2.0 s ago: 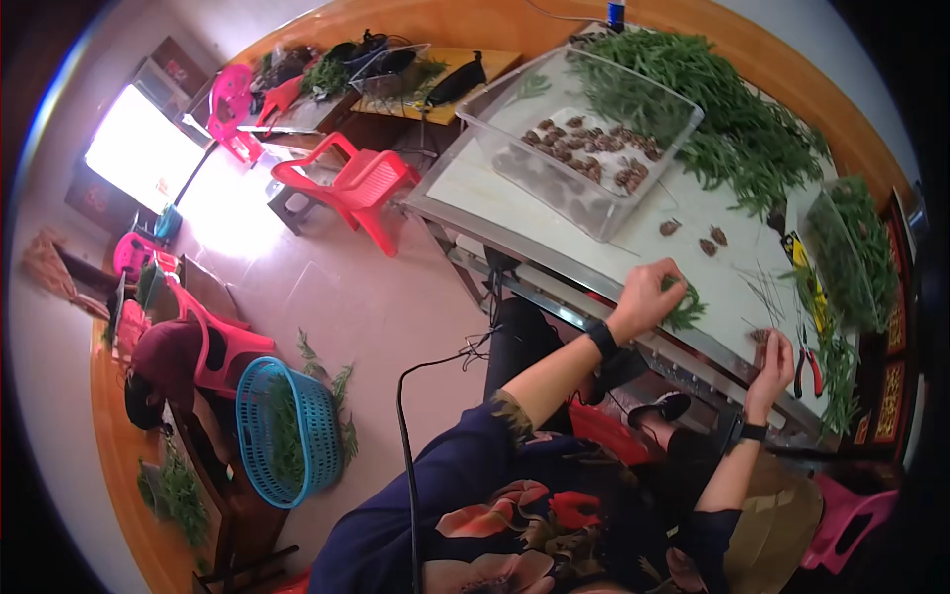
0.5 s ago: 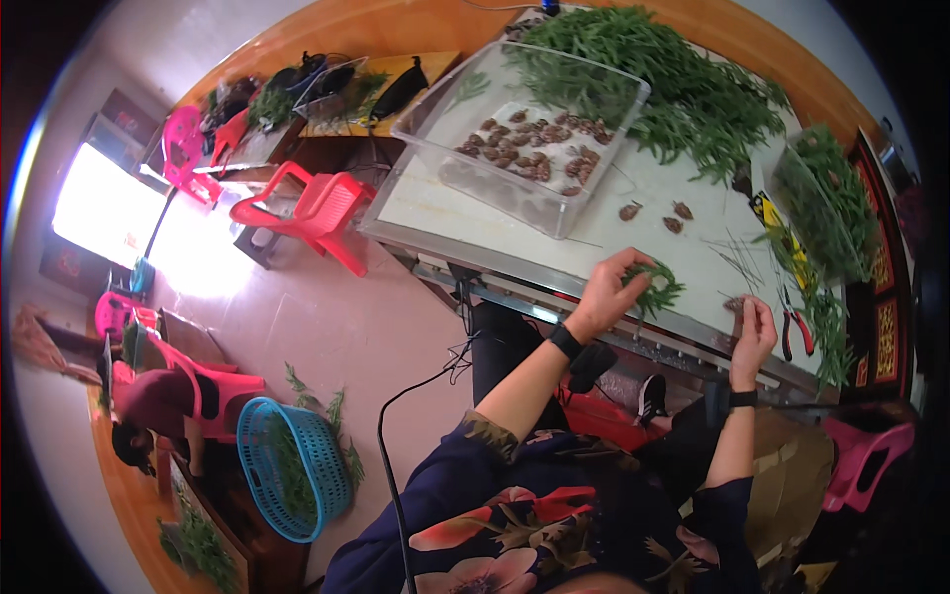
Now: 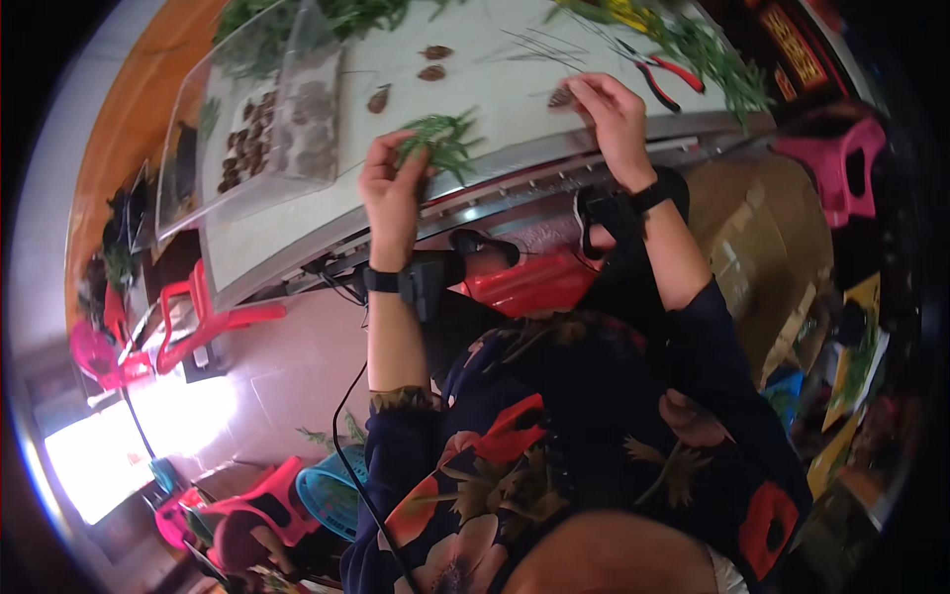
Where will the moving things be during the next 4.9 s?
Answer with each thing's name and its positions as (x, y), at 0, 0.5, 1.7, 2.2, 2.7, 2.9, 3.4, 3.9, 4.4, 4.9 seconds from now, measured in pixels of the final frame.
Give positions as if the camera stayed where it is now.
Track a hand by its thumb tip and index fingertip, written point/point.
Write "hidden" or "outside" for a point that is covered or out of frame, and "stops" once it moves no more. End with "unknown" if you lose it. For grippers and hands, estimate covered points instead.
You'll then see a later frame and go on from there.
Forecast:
green artificial pine sprig: (438, 143) (460, 147) (497, 154) (480, 174) (493, 170) (475, 168) (489, 168) (491, 152) (491, 154) (499, 151)
small brown pine cone with wire stem: (561, 97) (499, 178) (530, 188) (491, 207) (502, 212) (500, 220) (519, 238) (517, 222) (512, 203) (514, 200)
left hand: (427, 152)/(420, 137) (417, 166)/(428, 152) (483, 169)/(474, 134) (485, 180)/(479, 151) (486, 168)/(486, 167) (468, 170)/(471, 172) (478, 179)/(470, 161) (481, 173)/(465, 165) (483, 172)/(468, 171) (496, 173)/(487, 170)
right hand: (575, 89)/(567, 88) (501, 156)/(488, 158) (536, 171)/(530, 169) (517, 206)/(516, 201) (524, 204)/(525, 198) (518, 210)/(519, 205) (526, 236)/(530, 230) (519, 215)/(520, 210) (522, 182)/(521, 174) (526, 180)/(533, 177)

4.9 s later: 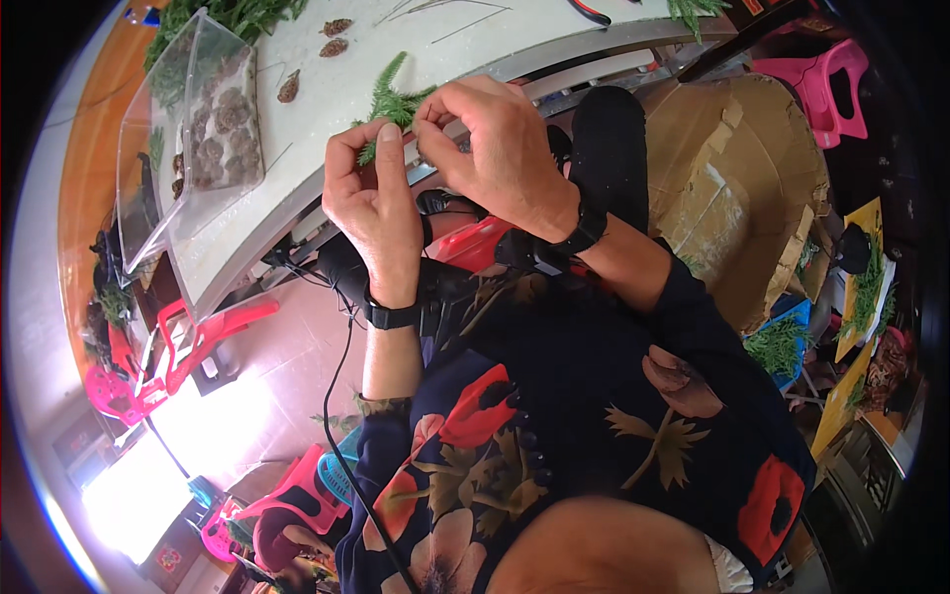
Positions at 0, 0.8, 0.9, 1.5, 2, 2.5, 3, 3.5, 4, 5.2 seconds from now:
green artificial pine sprig: (392, 104) (404, 125) (390, 130) (412, 147) (419, 153) (436, 134) (455, 148) (471, 179) (471, 162) (444, 161)
small brown pine cone with wire stem: (424, 150) (428, 144) (414, 156) (428, 165) (439, 157) (445, 149) (448, 168) (457, 195) hidden hidden
left hand: (392, 128)/(386, 127) (371, 141)/(381, 130) (364, 144)/(373, 132) (382, 148)/(394, 138) (385, 139)/(398, 133) (407, 137)/(427, 127) (420, 142)/(430, 133) (441, 160)/(457, 145) (456, 158)/(461, 144) (434, 157)/(437, 137)
right hand: (430, 127)/(436, 121) (423, 154)/(428, 139) (422, 164)/(424, 145) (430, 152)/(421, 130) (438, 169)/(429, 138) (442, 167)/(460, 109) (462, 120)/(450, 107) (447, 148)/(439, 134) (462, 131)/(479, 119) (454, 121)/(449, 98)

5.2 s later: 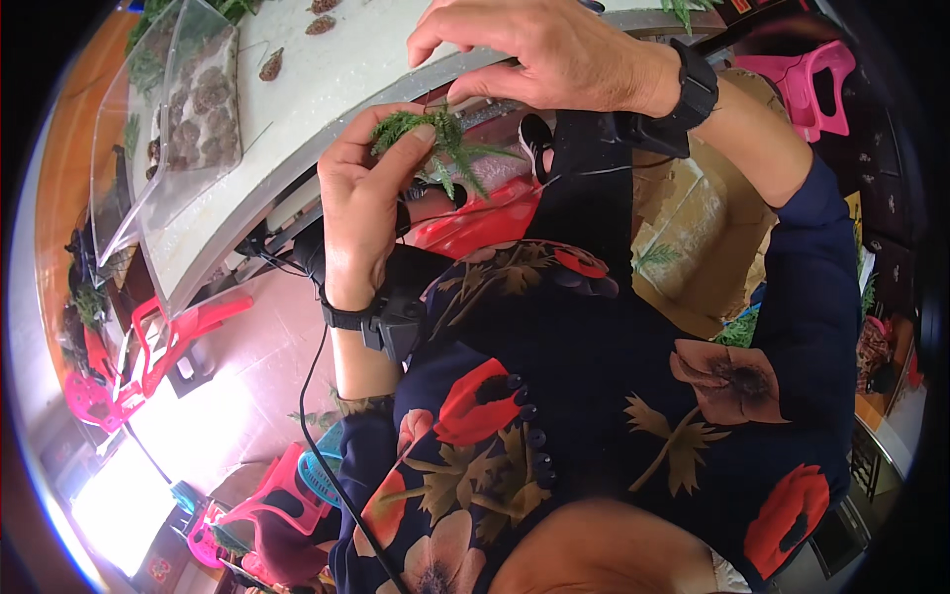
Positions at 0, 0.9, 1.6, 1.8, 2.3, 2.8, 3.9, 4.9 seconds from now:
green artificial pine sprig: (435, 135) (424, 132) (422, 128) (423, 136) (439, 145) (423, 130) (418, 109) (396, 98)
small brown pine cone with wire stem: hidden hidden hidden hidden hidden hidden (402, 132) (386, 115)
red and black pliers: hidden hidden hidden hidden hidden hidden outside (513, 17)
left hand: (425, 130)/(429, 111) (426, 138)/(424, 119) (428, 136)/(420, 112) (420, 140)/(413, 123) (424, 140)/(423, 120) (417, 135)/(412, 114) (385, 95)/(393, 91) (352, 96)/(369, 79)
right hand: (453, 89)/(448, 67) (465, 106)/(453, 89) (453, 105)/(437, 88) (448, 85)/(424, 64) (457, 88)/(454, 76) (448, 82)/(434, 62) outside (503, 38)/(499, 16)

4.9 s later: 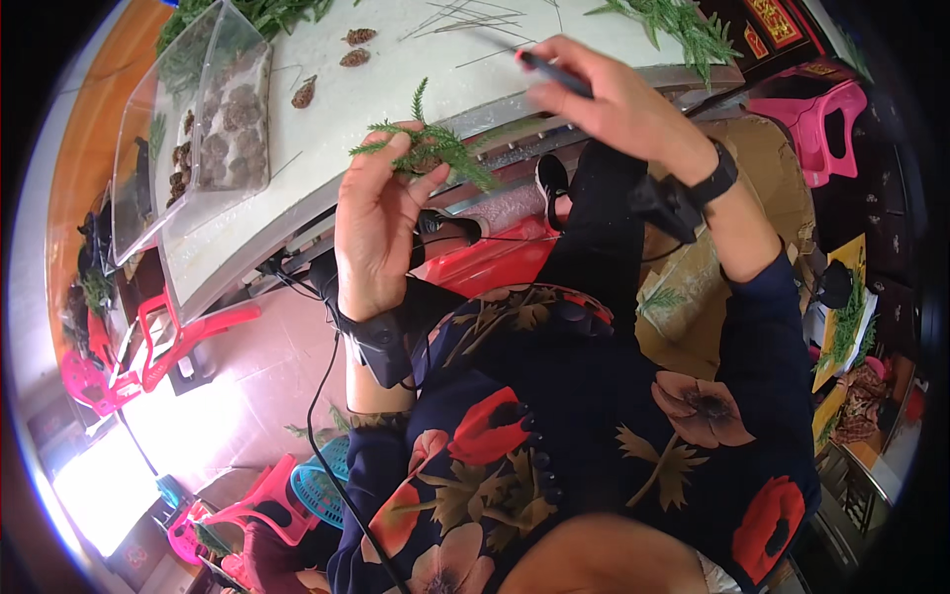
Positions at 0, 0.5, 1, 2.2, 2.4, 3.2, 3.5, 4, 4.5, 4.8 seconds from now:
green artificial pine sprig: (430, 146) (388, 159) (381, 171) (387, 183) (388, 181) (403, 189) (402, 186) (407, 190) (405, 194) (395, 185)
red and black pliers: (546, 68) (468, 157) (458, 157) (462, 171) (458, 169) (481, 147) (465, 159) (465, 168) (463, 166) (451, 162)
left hand: (389, 140)/(406, 123) (391, 152)/(383, 144) (386, 152)/(378, 149) (385, 166)/(390, 158) (380, 165)/(385, 156) (393, 166)/(402, 151) (395, 172)/(395, 156) (396, 174)/(406, 166) (395, 178)/(403, 170) (381, 171)/(390, 159)
right hand: (537, 96)/(534, 70) (481, 183)/(492, 147) (465, 183)/(479, 150) (462, 207)/(447, 176) (457, 209)/(451, 182) (496, 187)/(498, 156) (471, 198)/(473, 183) (483, 210)/(457, 172) (485, 190)/(486, 153) (473, 192)/(475, 159)

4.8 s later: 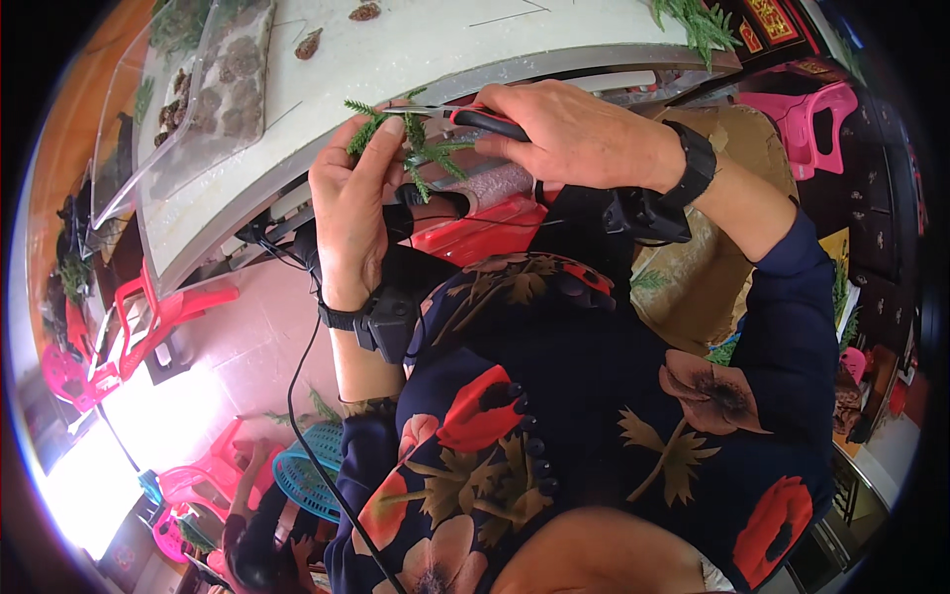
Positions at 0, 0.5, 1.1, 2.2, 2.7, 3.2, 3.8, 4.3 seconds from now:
green artificial pine sprig: (407, 138) (421, 124) hidden hidden hidden hidden hidden hidden
red and black pliers: (468, 117) (519, 100) hidden outside (623, 8) stops
small brown pine cone: (364, 12) (364, 12) (364, 12) (364, 12) (364, 12) (366, 15) (408, 80) (435, 113)
thin metal wire: (508, 18) (508, 18) (508, 18) (508, 18) (508, 18) (520, 25) (504, 51) (513, 57)
left hand: (394, 122)/(402, 113) (425, 127)/(413, 114) (383, 71)/(358, 67) (390, 67)/(372, 71) (387, 67)/(370, 69) (363, 28)/(365, 12) (403, 91)/(396, 81) (431, 119)/(425, 99)
right hand: (488, 149)/(489, 118) (522, 129)/(531, 105) unknown

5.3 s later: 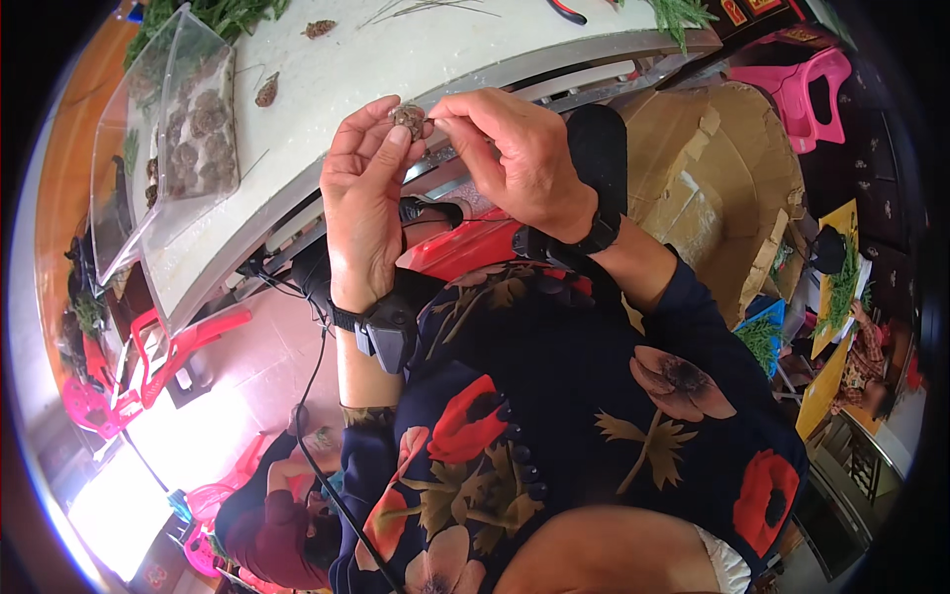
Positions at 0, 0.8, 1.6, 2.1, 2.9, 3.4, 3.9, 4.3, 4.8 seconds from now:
small brown pine cone: (408, 120) (405, 123) (401, 134) (406, 158) (404, 165) (409, 162) (406, 167) (405, 174) (412, 167)
thin metal wire: (432, 119) (414, 109) (447, 112) (443, 125) (417, 136) (404, 122) (393, 151) hidden hidden
left hand: (396, 128)/(392, 102) (381, 125)/(400, 102) (374, 136)/(389, 109) (391, 156)/(407, 135) (389, 150)/(402, 134) (393, 153)/(425, 145) (396, 151)/(422, 151) (403, 160)/(424, 160) (405, 155)/(427, 160)
right hand: (453, 121)/(450, 116) (457, 118)/(452, 108) (434, 127)/(432, 119) (434, 116)/(431, 110) (404, 109)/(393, 115) (405, 136)/(404, 133) (425, 126)/(413, 120) (435, 140)/(406, 142) (443, 138)/(414, 139)

